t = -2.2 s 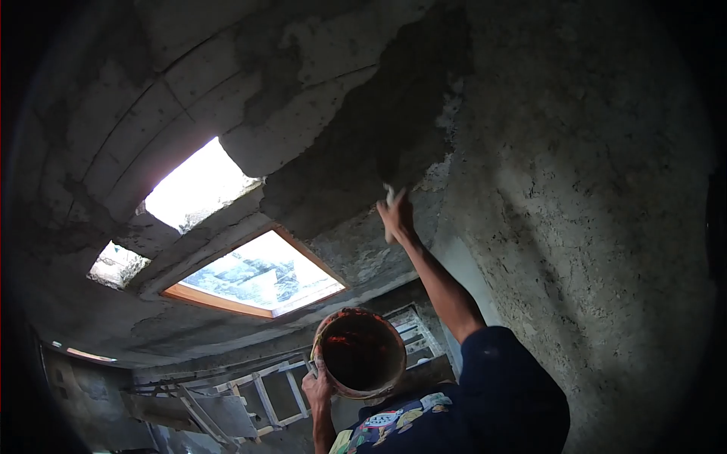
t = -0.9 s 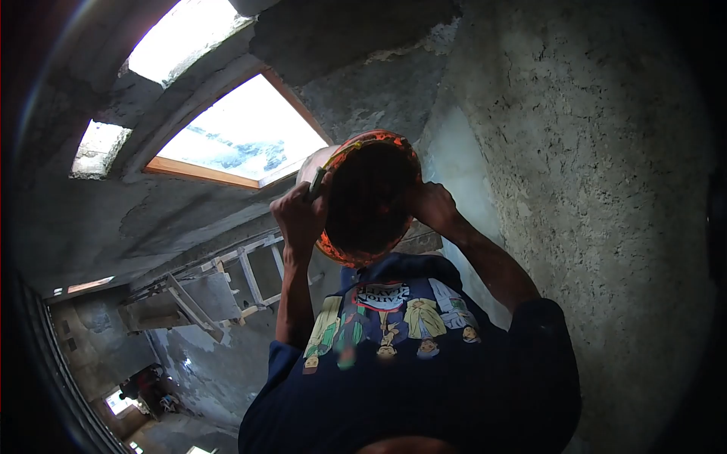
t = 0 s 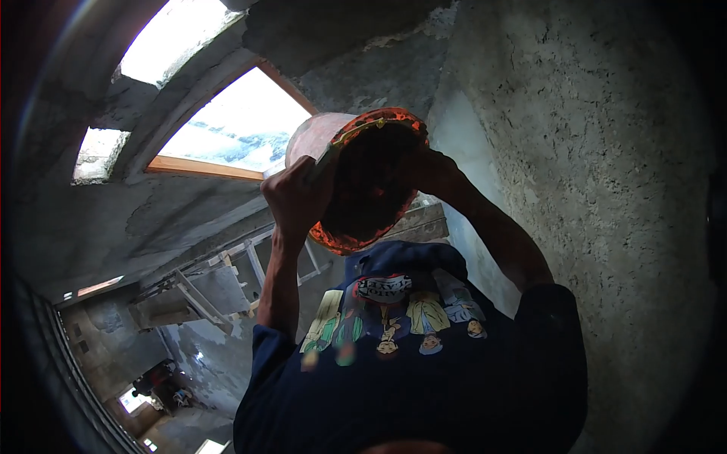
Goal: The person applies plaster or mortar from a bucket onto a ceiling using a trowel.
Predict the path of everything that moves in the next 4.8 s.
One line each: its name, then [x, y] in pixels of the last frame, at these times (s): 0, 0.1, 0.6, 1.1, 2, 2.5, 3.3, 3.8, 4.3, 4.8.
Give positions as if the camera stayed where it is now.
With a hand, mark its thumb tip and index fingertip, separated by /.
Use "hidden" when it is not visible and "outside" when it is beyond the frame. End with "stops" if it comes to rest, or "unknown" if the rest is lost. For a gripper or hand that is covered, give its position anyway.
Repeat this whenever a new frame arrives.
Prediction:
orange mortar-stained bucket: [359, 178] [358, 180] [354, 170] [353, 156] [345, 171] [365, 167] [367, 172] [371, 173] [374, 173] [373, 167]
pointed steel trowel: hidden hidden [365, 184] [349, 192] [398, 46] outside outside outside outside outside
left hand: [334, 156]/[312, 179] [334, 155]/[311, 179] [316, 146]/[292, 170] [286, 141]/[282, 176] [287, 180]/[300, 182] [309, 186]/[319, 183] [319, 187]/[330, 188] [321, 185]/[334, 188] [324, 187]/[332, 188] [323, 179]/[333, 183]
right hand: [396, 169]/[398, 165] [395, 181]/[399, 178] [376, 192]/[372, 190] [367, 195]/[360, 196] [402, 78]/[398, 77] outside outside outside outside outside

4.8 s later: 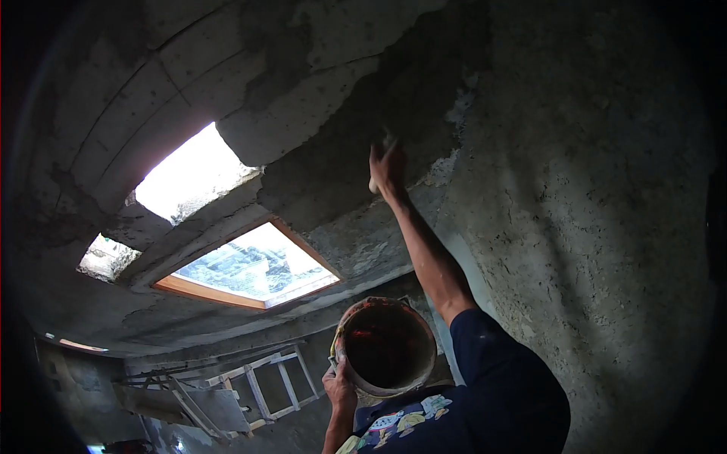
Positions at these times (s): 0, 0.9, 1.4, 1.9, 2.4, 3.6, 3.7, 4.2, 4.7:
orange mortar-stained bucket: [386, 346] [390, 346] [394, 351] [415, 374] [397, 379] [418, 381] [417, 382] [406, 380] [395, 377]
pointed steel trowel: [385, 129] [379, 102] [395, 212] [472, 346] [443, 378] hidden hidden [410, 388] [393, 394]
left hand: [341, 359]/[349, 358] [345, 356]/[353, 357] [351, 360]/[357, 360] [377, 374]/[381, 379] [359, 380]/[349, 385] [394, 368]/[389, 364] [391, 369]/[386, 367] [365, 374]/[359, 377] [348, 375]/[345, 376]
right hand: [372, 145]/[390, 135] [365, 115]/[379, 107] [389, 234]/[409, 217] [481, 365]/[489, 353] [466, 387]/[467, 368] [440, 374]/[437, 368] [440, 381]/[439, 377] [417, 390]/[415, 384] [405, 400]/[411, 392]

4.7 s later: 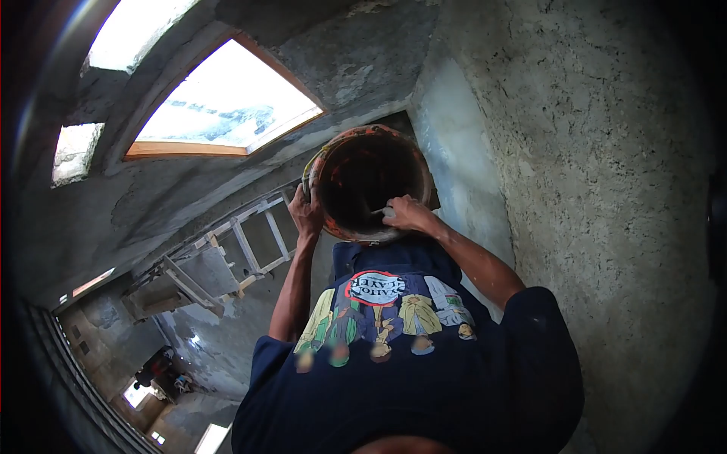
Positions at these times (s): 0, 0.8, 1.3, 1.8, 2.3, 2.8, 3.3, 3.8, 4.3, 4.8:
orange mortar-stained bucket: [371, 184] [371, 185] [375, 182] [377, 182] [376, 183] [385, 183] [401, 185] [390, 180] [376, 170] [325, 136]
pointed steel trowel: [371, 212] [386, 188] [383, 203] [385, 200] [387, 197] [418, 199] [406, 204] [394, 209] [400, 179] outside
left hand: [315, 181]/[313, 185] [319, 175]/[313, 182] [324, 170]/[319, 173] [324, 169]/[317, 177] [329, 168]/[321, 174] [343, 167]/[335, 170] [367, 167]/[357, 171] [341, 173]/[336, 183] [328, 162]/[328, 167] [266, 149]/[276, 153]
right hand: [385, 219]/[392, 211] [404, 191]/[396, 182] [395, 206]/[396, 199] [379, 208]/[381, 210] [402, 205]/[403, 196] [424, 201]/[425, 186] [422, 209]/[414, 203] [400, 217]/[394, 207] [419, 201]/[424, 195] outside

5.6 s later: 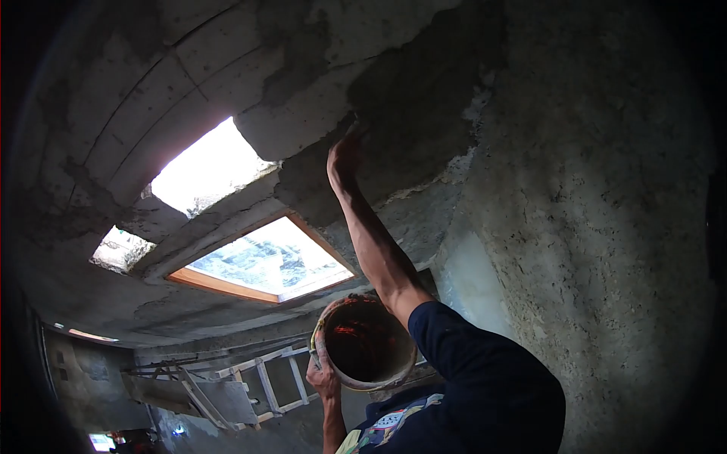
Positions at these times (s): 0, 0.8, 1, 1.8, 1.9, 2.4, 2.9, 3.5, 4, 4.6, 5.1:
orange mortar-stained bucket: [366, 342] [369, 345] [369, 347] [372, 343] [373, 343] [374, 343] [376, 338] [376, 344] [383, 360] [393, 378] [386, 374]
pointed steel trowel: [356, 118] [366, 150] [375, 129] [387, 146] [389, 154] [355, 155] [367, 124] [399, 273] [441, 358] [424, 360] [407, 361]
left hand: [321, 351]/[326, 352] [326, 353]/[329, 353] [325, 354]/[328, 355] [332, 348]/[333, 347] [331, 348]/[333, 347] [332, 345]/[336, 350] [335, 344]/[338, 348] [343, 345]/[340, 347] [352, 362]/[344, 348] [356, 377]/[348, 370] [343, 375]/[333, 367]
right hand: [343, 148]/[353, 129] [349, 166]/[372, 154] [360, 145]/[386, 132] [373, 157]/[389, 146] [377, 163]/[393, 153] [344, 172]/[361, 155] [351, 138]/[367, 123] [402, 294]/[416, 276] [463, 367]/[466, 344] [444, 356]/[440, 343] [423, 359]/[421, 352]

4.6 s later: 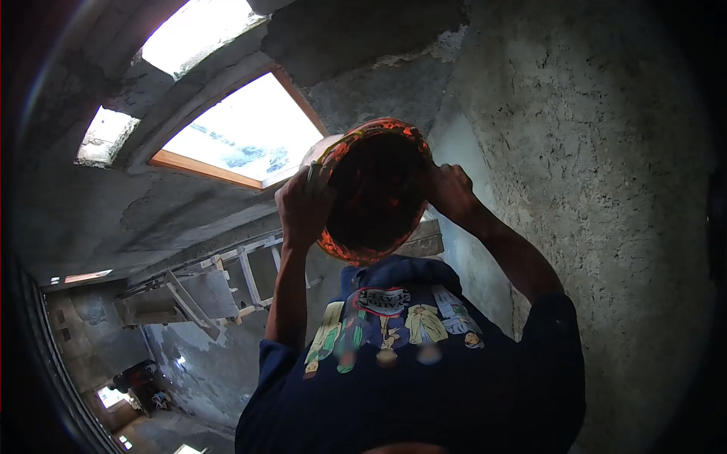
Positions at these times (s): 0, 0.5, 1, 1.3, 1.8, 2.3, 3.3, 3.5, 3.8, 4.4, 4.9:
orange mortar-stained bucket: [369, 190] [361, 180] [364, 174] [376, 174] [371, 158] [360, 151] [348, 185] [341, 188] [345, 184] [352, 175] [355, 175]
pointed steel trowel: [404, 196] [386, 189] [398, 182] [392, 185] [381, 191] [368, 190] [378, 1] outside outside outside outside
left hand: [328, 185]/[319, 178] [313, 177]/[304, 169] [317, 172]/[306, 164] [338, 169]/[331, 154] [315, 153]/[310, 144] [301, 143]/[299, 140] [282, 189]/[293, 186] [277, 191]/[289, 188] [281, 186]/[294, 184] [291, 175]/[301, 174] [291, 175]/[302, 175]
right hand: [426, 192]/[422, 177] [404, 188]/[401, 180] [414, 188]/[411, 182] [423, 179]/[421, 175] [393, 207]/[388, 194] [394, 203]/[393, 193] [373, 26]/[363, 25] outside outside outside outside

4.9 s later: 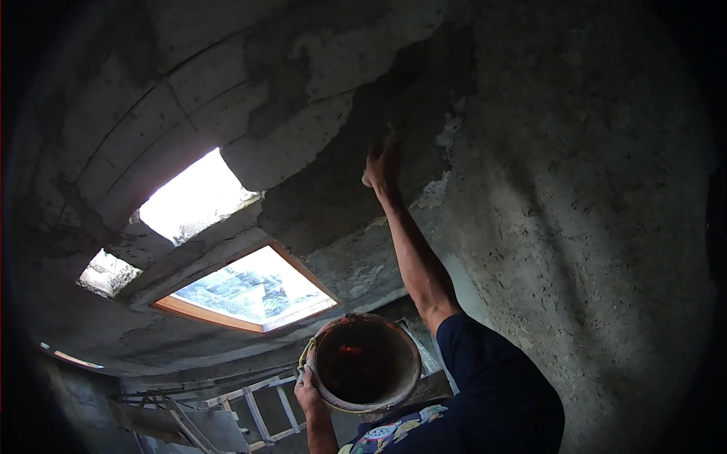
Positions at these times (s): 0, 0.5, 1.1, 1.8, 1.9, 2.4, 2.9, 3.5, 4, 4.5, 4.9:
orange mortar-stained bucket: [363, 362] [364, 364] [367, 362] [368, 361] [369, 360] [371, 359] [365, 363] [373, 380] [379, 400] [375, 403] [380, 395]
pointed steel trowel: [390, 127] [356, 131] [379, 111] [368, 118] [355, 138] [379, 115] [358, 226] [426, 377] [426, 379] [400, 395] hidden
left hand: [304, 367]/[313, 363] [306, 367]/[314, 365] [309, 366]/[317, 362] [311, 361]/[319, 359] [313, 360]/[321, 359] [314, 361]/[323, 359] [314, 366]/[320, 363] [346, 384]/[341, 373] [347, 407]/[337, 394] [333, 407]/[325, 400] [333, 400]/[329, 394]
right hand: [371, 141]/[388, 124] [338, 150]/[359, 134] [365, 127]/[379, 114] [354, 133]/[370, 116] [347, 159]/[361, 143] [363, 130]/[380, 116] [358, 251]/[369, 230] [454, 384]/[452, 367] [444, 381]/[442, 374] [414, 395]/[414, 390] [416, 381]/[412, 370]

